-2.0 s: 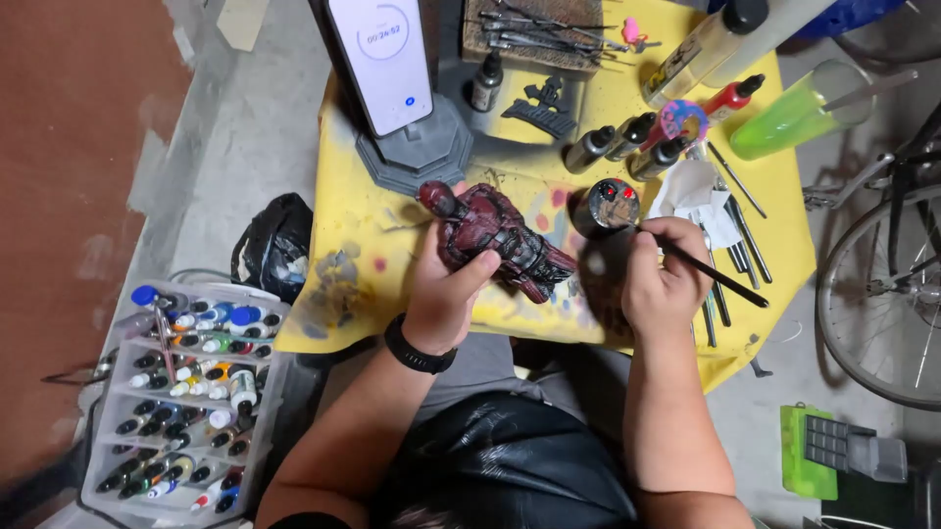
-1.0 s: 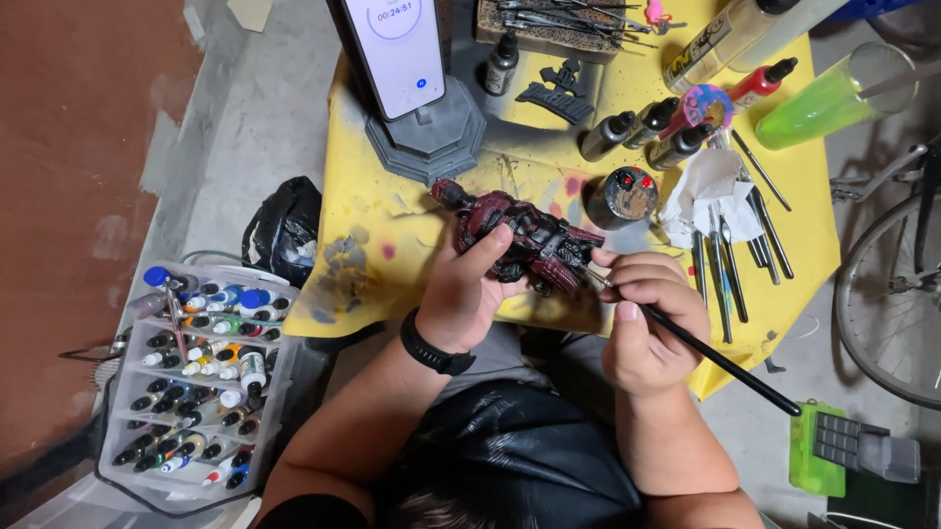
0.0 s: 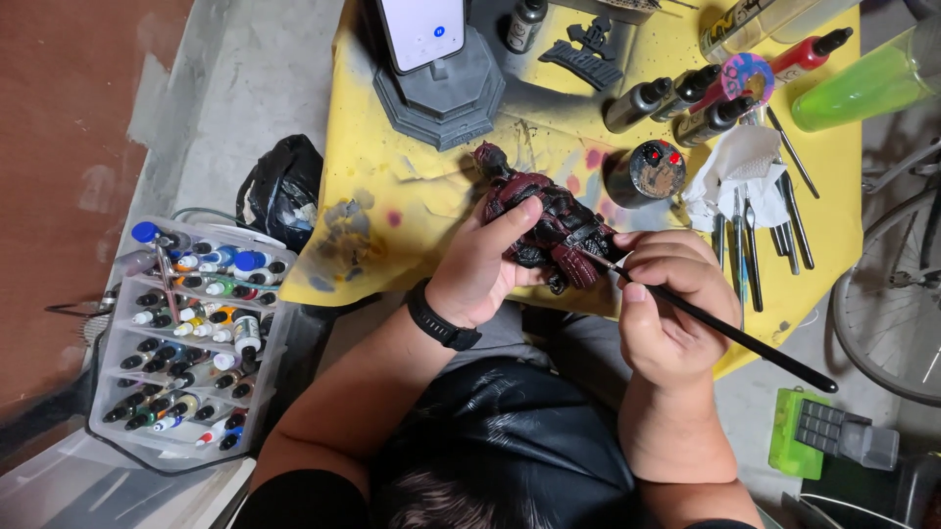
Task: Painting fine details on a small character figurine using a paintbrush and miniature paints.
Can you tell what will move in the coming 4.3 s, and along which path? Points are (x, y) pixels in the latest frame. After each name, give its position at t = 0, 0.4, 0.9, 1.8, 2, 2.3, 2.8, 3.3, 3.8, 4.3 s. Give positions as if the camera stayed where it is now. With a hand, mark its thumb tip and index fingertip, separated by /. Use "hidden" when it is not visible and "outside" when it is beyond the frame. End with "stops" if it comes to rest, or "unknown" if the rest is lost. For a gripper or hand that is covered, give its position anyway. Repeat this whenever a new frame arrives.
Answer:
dark red and black figurine: (544, 217) (545, 217) (545, 217) (543, 215) (543, 215) (554, 227) (573, 230) (577, 237) (518, 208) (527, 192)
long black fine paintbrush: (706, 319) (696, 319) (695, 320) (697, 319) (704, 319) (740, 333) (688, 299) (718, 274) (738, 262) (734, 237)
left hand: (539, 199)/(530, 191) (540, 200)/(532, 191) (540, 200)/(532, 190) (541, 199)/(530, 190) (540, 199)/(530, 188) (549, 216)/(533, 193) (555, 237)/(531, 181) (556, 299)/(542, 190) (501, 232)/(483, 195) (521, 192)/(497, 166)
right hand: (628, 277)/(637, 274) (623, 273)/(630, 275) (622, 274)/(629, 275) (626, 275)/(634, 274) (627, 279)/(636, 276) (697, 280)/(692, 266) (619, 282)/(691, 249) (648, 263)/(710, 221) (712, 213)/(726, 198) (681, 202)/(682, 195)

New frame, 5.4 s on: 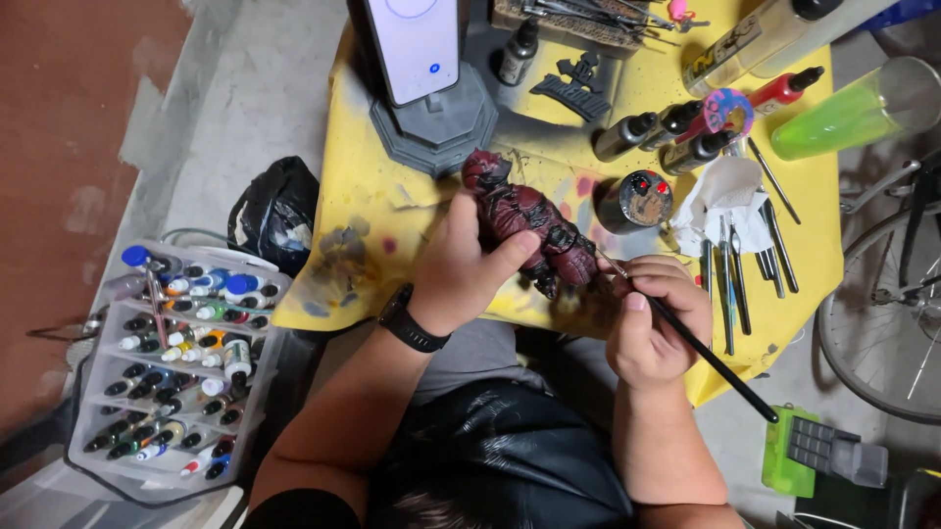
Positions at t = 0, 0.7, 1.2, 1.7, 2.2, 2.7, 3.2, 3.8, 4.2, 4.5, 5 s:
long black fine paintbrush: (687, 335) (665, 331) (659, 328) (659, 328) (658, 327) (660, 328) (664, 328) (661, 328) (662, 328) (662, 328) (699, 330)
left hand: (533, 235)/(489, 191) (537, 253)/(489, 192) (540, 255)/(489, 193) (538, 255)/(488, 194) (539, 256)/(489, 193) (540, 255)/(490, 192) (539, 254)/(488, 191) (537, 254)/(489, 193) (540, 256)/(491, 192) (539, 256)/(490, 191) (522, 241)/(487, 203)
right hand: (633, 288)/(639, 285) (612, 278)/(618, 273) (606, 274)/(613, 271) (604, 275)/(610, 271) (604, 274)/(611, 271) (606, 275)/(612, 272) (609, 274)/(615, 273) (607, 272)/(612, 273) (608, 274)/(615, 272) (611, 274)/(615, 274) (635, 286)/(636, 284)

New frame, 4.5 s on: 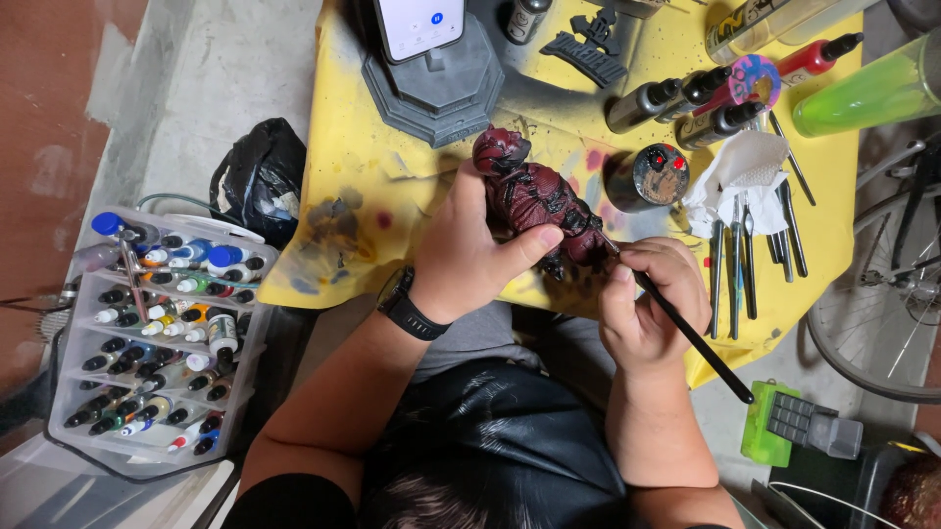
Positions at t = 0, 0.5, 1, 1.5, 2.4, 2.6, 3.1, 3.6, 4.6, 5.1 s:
long black fine paintbrush: (676, 316) (715, 319) (704, 308) (696, 307) (776, 296) (761, 267) (729, 254) (739, 304) (699, 306) (698, 308)
left hand: (549, 236)/(495, 163) (530, 220)/(491, 176) (537, 187)/(511, 148) (537, 193)/(506, 147) (544, 144)/(513, 159) (551, 142)/(518, 166) (545, 141)/(518, 168) (542, 143)/(517, 171) (548, 145)/(519, 168) (549, 146)/(520, 169)
right hand: (624, 257)/(627, 257) (649, 271)/(649, 268) (635, 259)/(639, 258) (631, 254)/(636, 257) (711, 243)/(717, 240) (709, 221)/(713, 218) (679, 210)/(679, 202) (673, 253)/(672, 251) (631, 253)/(633, 250) (630, 254)/(629, 252)

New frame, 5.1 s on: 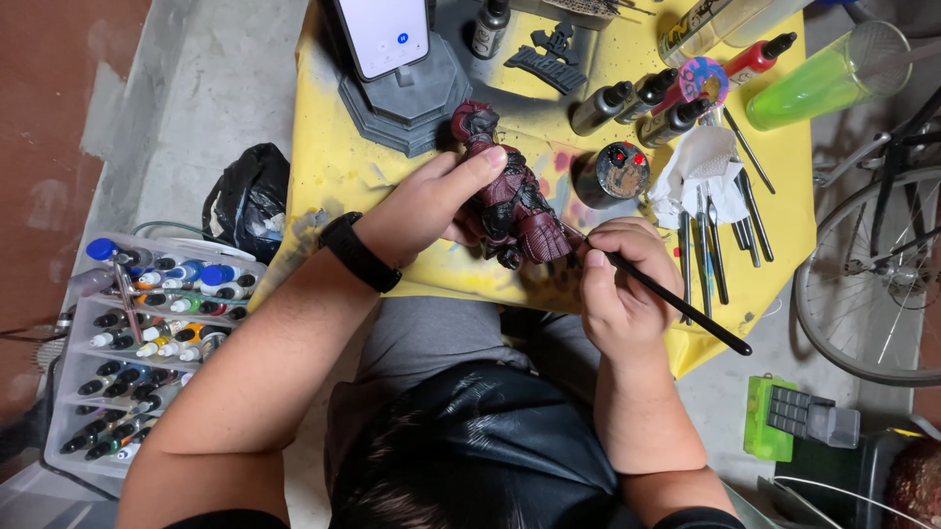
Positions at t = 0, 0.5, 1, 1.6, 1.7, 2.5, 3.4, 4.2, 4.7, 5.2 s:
dark red and black figurine: (509, 187) (505, 194) (501, 214) (495, 221) (492, 218) (494, 209) stops
long black fine paintbrush: (657, 289) (725, 274) (690, 243) (658, 301) (652, 300) (625, 274) stops
left hand: (508, 148)/(489, 174) (512, 182)/(495, 182) (498, 277)/(467, 152) (510, 283)/(465, 162) (514, 279)/(464, 160) (512, 255)/(471, 144) stops
right hand: (592, 244)/(592, 242) (668, 234)/(662, 231) (648, 207)/(641, 202) (602, 269)/(606, 267) (597, 268)/(602, 265) (564, 238)/(567, 238) stops

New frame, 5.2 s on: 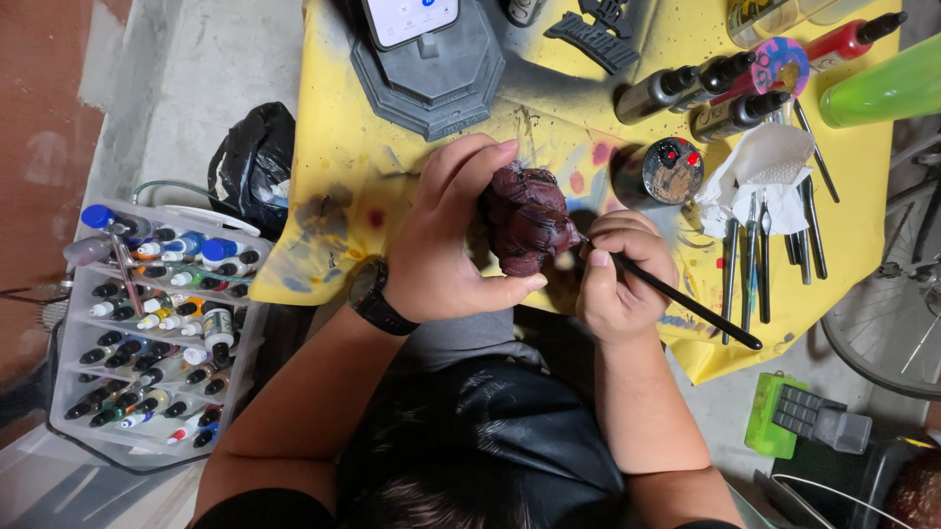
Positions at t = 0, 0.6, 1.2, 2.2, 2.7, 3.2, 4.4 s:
dark red and black figurine: (528, 217) (523, 211) (493, 185) (529, 183) (527, 192) (531, 185) (531, 183)
long black fine paintbrush: (668, 291) (695, 290) (728, 303) (697, 352) (668, 364) (685, 325) (669, 337)
left hand: (538, 267)/(510, 145) (536, 267)/(503, 132) (429, 196)/(464, 91) (477, 163)/(511, 126) (479, 175)/(503, 130) (485, 172)/(502, 123) (485, 171)/(503, 121)
right hand: (597, 242)/(599, 243) (634, 253)/(636, 248) (694, 274)/(684, 263) (633, 312)/(633, 303) (599, 313)/(603, 306) (608, 280)/(608, 277) (594, 290)/(597, 285)

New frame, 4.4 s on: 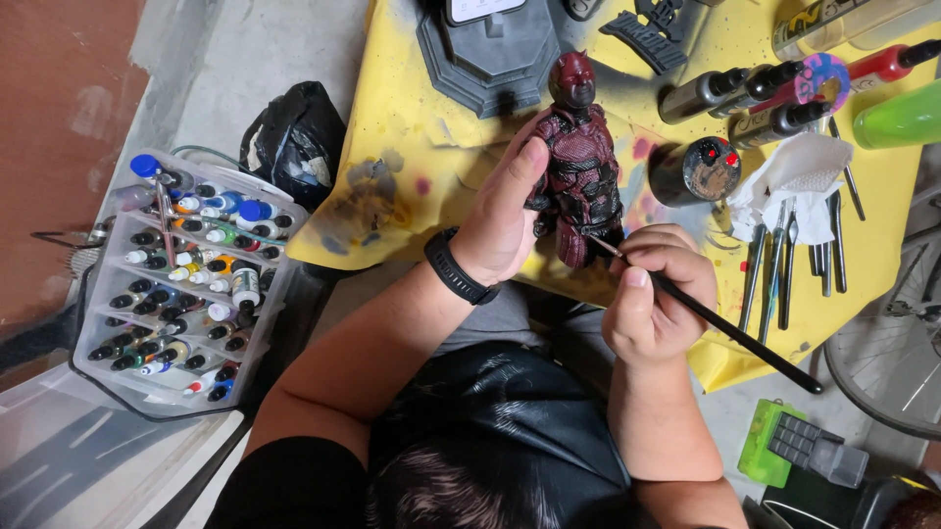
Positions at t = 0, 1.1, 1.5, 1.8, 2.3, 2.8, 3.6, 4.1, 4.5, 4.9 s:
long black fine paintbrush: (703, 313) (706, 314) (703, 312) (699, 310) (707, 311) (708, 311) (708, 310) (708, 312) (734, 316) (810, 363)
left hand: (540, 145)/(560, 102) (541, 147)/(558, 102) (541, 147)/(558, 102) (542, 147)/(559, 102) (540, 145)/(559, 103) (541, 144)/(559, 103) (542, 145)/(560, 103) (542, 147)/(561, 104) (538, 146)/(563, 107) (525, 130)/(609, 119)
right hand: (634, 264)/(636, 261) (637, 263)/(638, 259) (634, 266)/(635, 261) (633, 262)/(635, 260) (640, 262)/(641, 260) (640, 263)/(641, 260) (640, 262)/(639, 261) (639, 265)/(640, 262) (661, 281)/(661, 275) (739, 319)/(739, 314)

